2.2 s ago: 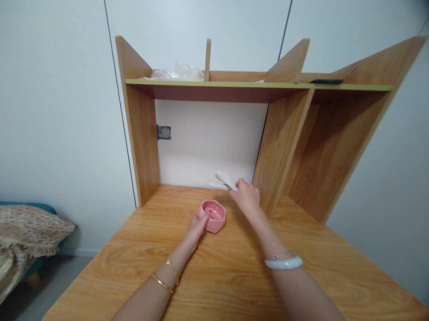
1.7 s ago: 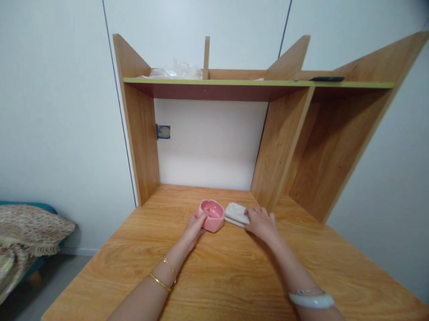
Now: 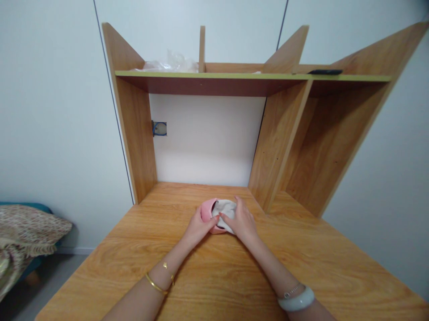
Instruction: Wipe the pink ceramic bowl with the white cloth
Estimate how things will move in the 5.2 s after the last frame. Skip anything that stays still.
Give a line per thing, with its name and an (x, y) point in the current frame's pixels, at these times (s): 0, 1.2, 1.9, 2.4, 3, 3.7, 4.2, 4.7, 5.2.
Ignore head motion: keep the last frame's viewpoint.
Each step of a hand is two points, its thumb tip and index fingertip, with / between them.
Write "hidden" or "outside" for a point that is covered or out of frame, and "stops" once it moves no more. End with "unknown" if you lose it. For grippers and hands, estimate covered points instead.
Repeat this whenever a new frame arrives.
white cloth: (225, 215) (229, 221) (230, 224) (229, 229) (227, 225) (227, 229) (225, 232) (226, 232) (225, 225)
left hand: (219, 218)/(212, 205) (222, 221)/(209, 200) (220, 219)/(212, 202) (216, 224)/(210, 207) (214, 211)/(206, 198) (216, 217)/(210, 204) (212, 218)/(208, 208) (215, 218)/(208, 205) (214, 214)/(204, 196)
right hand: (224, 213)/(234, 197) (232, 209)/(236, 196) (226, 210)/(239, 197) (228, 213)/(237, 194) (229, 212)/(233, 197) (223, 216)/(230, 200) (224, 214)/(233, 195) (224, 216)/(229, 197) (229, 213)/(235, 195)

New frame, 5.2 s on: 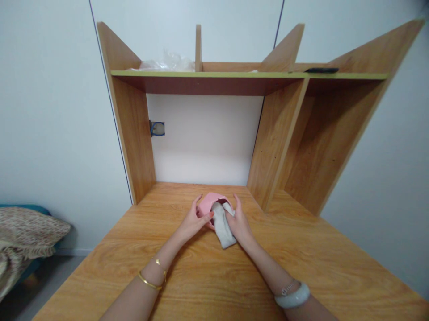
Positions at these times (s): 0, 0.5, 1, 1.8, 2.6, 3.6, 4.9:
pink ceramic bowl: (212, 209) (212, 209) (215, 216) (219, 207) (217, 209) (216, 217) (214, 214)
left hand: (212, 213)/(203, 196) (216, 215)/(209, 203) (218, 228)/(212, 204) (216, 219)/(208, 199) (221, 224)/(212, 202) (220, 226)/(216, 207) (215, 217)/(209, 200)

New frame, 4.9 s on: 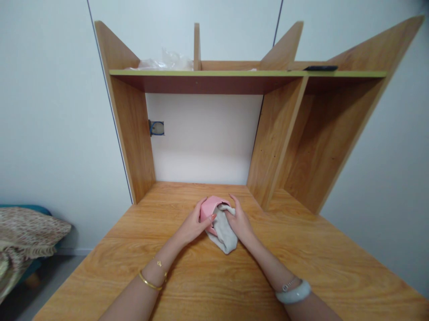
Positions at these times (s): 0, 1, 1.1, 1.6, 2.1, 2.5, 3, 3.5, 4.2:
left hand: (214, 216)/(208, 199) (218, 226)/(210, 203) (218, 227)/(211, 203) (220, 229)/(206, 198) (221, 227)/(212, 203) (220, 225)/(209, 199) (214, 220)/(204, 197) (213, 219)/(202, 197) (217, 227)/(211, 205)
right hand: (227, 212)/(229, 196) (227, 209)/(237, 191) (227, 210)/(236, 190) (230, 212)/(232, 192) (231, 206)/(235, 191) (227, 206)/(238, 190) (225, 208)/(234, 190) (222, 210)/(234, 191) (228, 212)/(229, 188)

